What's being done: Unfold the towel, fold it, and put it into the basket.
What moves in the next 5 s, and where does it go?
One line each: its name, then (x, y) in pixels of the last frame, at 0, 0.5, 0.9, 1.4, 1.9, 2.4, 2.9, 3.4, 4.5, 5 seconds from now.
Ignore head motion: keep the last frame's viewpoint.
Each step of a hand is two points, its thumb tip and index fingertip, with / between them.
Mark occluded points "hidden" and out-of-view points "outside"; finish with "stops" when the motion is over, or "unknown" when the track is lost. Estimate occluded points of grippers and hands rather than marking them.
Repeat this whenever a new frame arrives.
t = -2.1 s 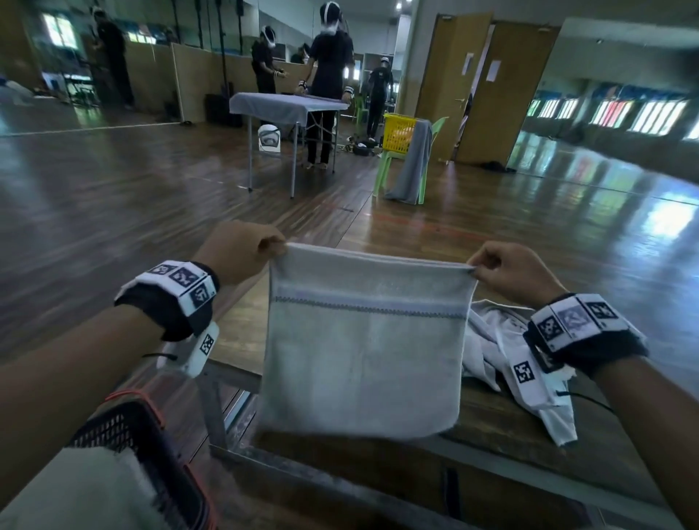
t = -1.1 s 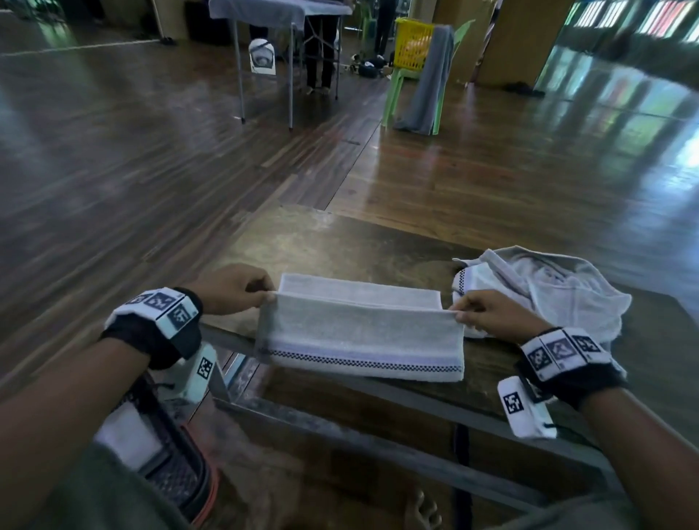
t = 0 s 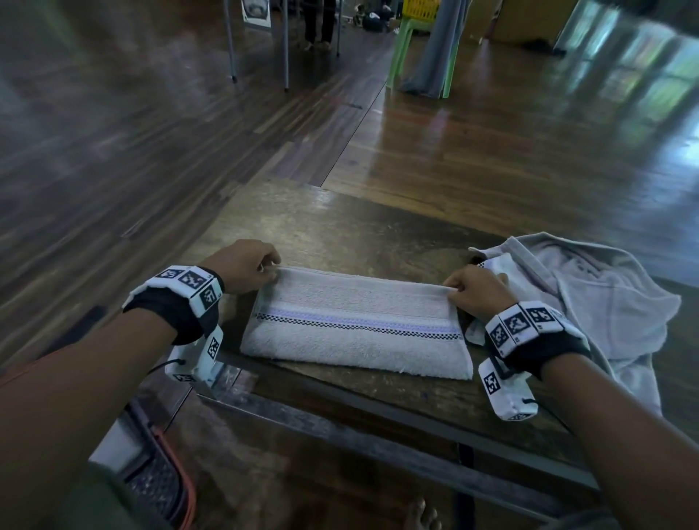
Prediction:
white towel with purple and checkered stripe: (358, 322) (368, 228) (365, 293) (371, 321) (347, 321) (329, 317) (325, 318) (351, 319) (349, 319) (356, 329)
left hand: (274, 272)/(276, 262) (255, 227)/(256, 215) (268, 308)/(267, 299) (277, 326)/(270, 324) (273, 329)/(243, 345) (264, 315)/(244, 320) (276, 287)/(274, 273) (354, 379)/(363, 364) (371, 392)/(365, 376) (329, 325)/(335, 295)
right hand: (452, 290)/(440, 293) (488, 254)/(487, 244) (463, 333)/(453, 327) (459, 354)/(460, 360) (336, 272)/(330, 264) (291, 254)/(286, 254) (353, 228)/(349, 222) (407, 293)/(406, 295) (408, 300)/(400, 302) (399, 352)/(365, 355)

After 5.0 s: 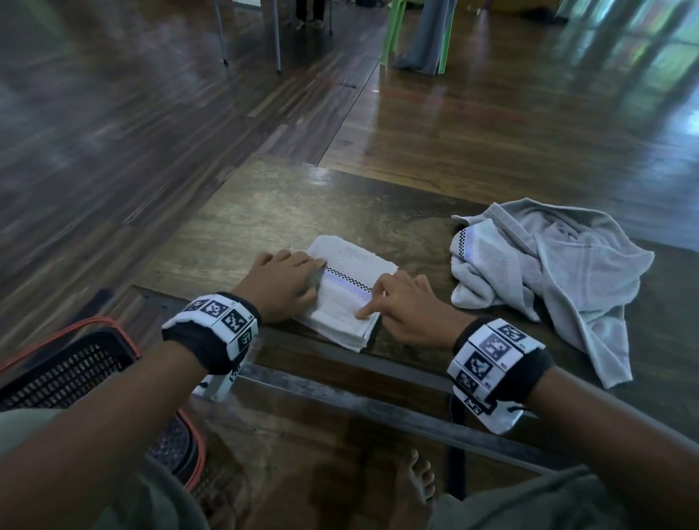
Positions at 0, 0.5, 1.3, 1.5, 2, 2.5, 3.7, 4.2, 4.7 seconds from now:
white towel with purple and checkered stripe: (344, 290) (371, 320) (383, 327) (384, 326) (385, 325) (385, 322) (384, 322) (386, 323) (388, 331)
left hand: (318, 286)/(324, 260) (341, 300)/(345, 303) (344, 280)/(345, 280) (342, 277)/(341, 280) (340, 276)/(340, 279) (337, 270)/(336, 272) (335, 296)/(325, 282) (341, 307)/(329, 318) (345, 310)/(334, 298)
right hand: (384, 308)/(352, 312) (402, 290)/(393, 276) (414, 280)/(418, 275) (415, 284)/(422, 284) (418, 275)/(419, 277) (416, 274)/(412, 275) (422, 301)/(428, 294) (419, 311)/(436, 328) (434, 322)/(432, 324)

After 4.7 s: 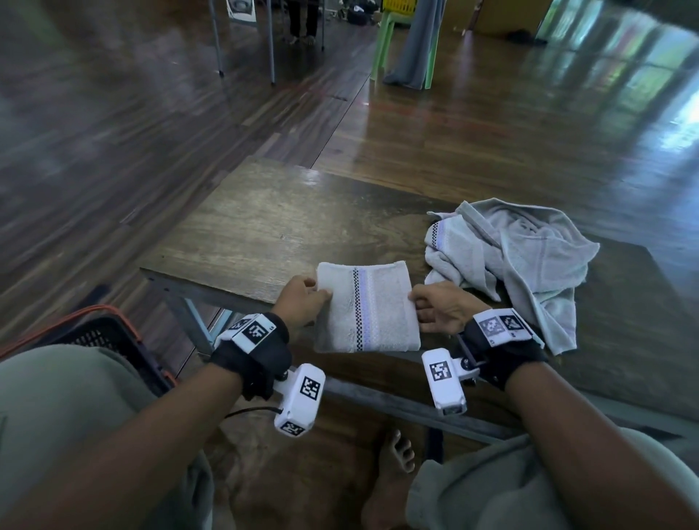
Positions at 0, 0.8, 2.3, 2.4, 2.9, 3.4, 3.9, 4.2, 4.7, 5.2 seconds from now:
white towel with purple and checkered stripe: (367, 307) (179, 221) (97, 398) (102, 397) (107, 395) (106, 395) (112, 400) (107, 400) (107, 400) hidden
left hand: (329, 288)/(320, 280) (44, 196)/(42, 174) (42, 418)/(39, 417) (46, 416)/(38, 417) (48, 416)/(39, 413) (64, 400)/(41, 392) (86, 401)/(62, 392) (79, 420)/(75, 428) outside (139, 177)/(129, 181)
right hand: (407, 299)/(405, 301) (246, 197)/(233, 185) (105, 369)/(105, 370) (111, 371)/(111, 375) (118, 369)/(124, 366) (98, 381)/(96, 363) (104, 391)/(105, 366) (107, 399)/(117, 390) (11, 274)/(44, 269) (244, 199)/(269, 198)

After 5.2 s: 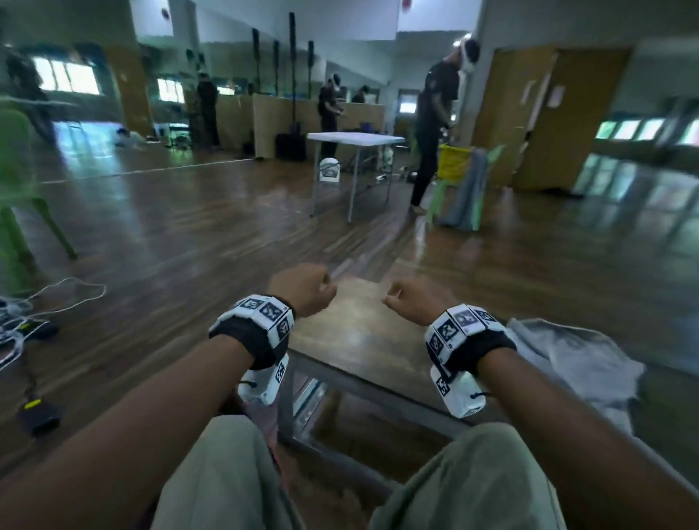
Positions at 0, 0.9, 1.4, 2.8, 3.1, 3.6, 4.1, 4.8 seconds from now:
white towel with purple and checkered stripe: (573, 366) (573, 366) (563, 358) (571, 350) (567, 364) (570, 363) (573, 348) (596, 266)
left hand: (335, 283)/(324, 285) (531, 365)/(515, 369) (531, 375)/(543, 371) (507, 313)/(507, 313) (581, 352)/(568, 339) (513, 349)/(493, 351) (507, 277)/(507, 281) (539, 122)/(529, 136)
right hand: (382, 298)/(391, 299) (580, 404)/(584, 411) (545, 393)/(547, 388) (628, 311)/(627, 314) (594, 323)/(595, 324) (651, 341)/(651, 345) (676, 336)/(669, 335) outside

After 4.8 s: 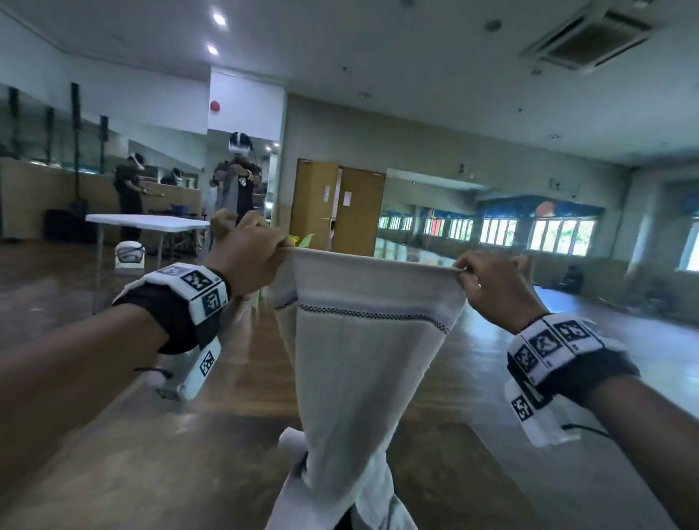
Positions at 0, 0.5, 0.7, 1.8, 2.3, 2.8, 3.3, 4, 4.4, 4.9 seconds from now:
white towel with purple and checkered stripe: (358, 377) (362, 381) (360, 386) (326, 261) (305, 446) outside outside outside outside (273, 498)
left hand: (286, 245)/(283, 256) (263, 214)/(247, 223) (233, 220)/(237, 227) (239, 68)/(249, 76) (204, 344)/(203, 347) outside (185, 500)/(186, 504) (207, 496)/(200, 499) (203, 490)/(198, 487) (190, 434)/(183, 434)
right hand: (460, 268)/(455, 271) (484, 224)/(478, 229) (484, 224)/(479, 227) (463, 128)/(456, 128) (417, 353)/(414, 354) (379, 513)/(373, 521) (350, 465)/(346, 474) (324, 466)/(324, 468) (323, 459)/(323, 461) (347, 417)/(345, 415)

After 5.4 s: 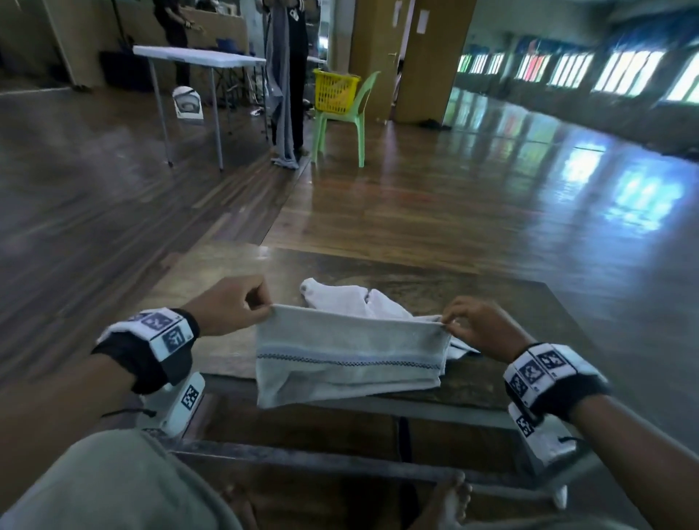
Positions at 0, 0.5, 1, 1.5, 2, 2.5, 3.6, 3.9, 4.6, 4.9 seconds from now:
white towel with purple and checkered stripe: (352, 352) (355, 372) (352, 372) (352, 375) (350, 370) (350, 373) (360, 335) (370, 301) (367, 225) (359, 343)
left hand: (268, 310)/(264, 309) (274, 361)/(269, 360) (274, 358)/(269, 358) (274, 362)/(269, 361) (267, 335)/(261, 335) (267, 352)/(262, 352) (246, 271)/(251, 268) (236, 194)/(226, 194) (245, 167)/(244, 164) (248, 336)/(246, 333)
right hand: (447, 328)/(442, 329) (445, 385)/(441, 389) (434, 350)/(434, 352) (427, 380)/(432, 383) (444, 359)/(443, 356) (435, 373)/(431, 372) (487, 294)/(479, 291) (539, 225)/(534, 220) (507, 196)/(502, 191) (475, 349)/(473, 347)

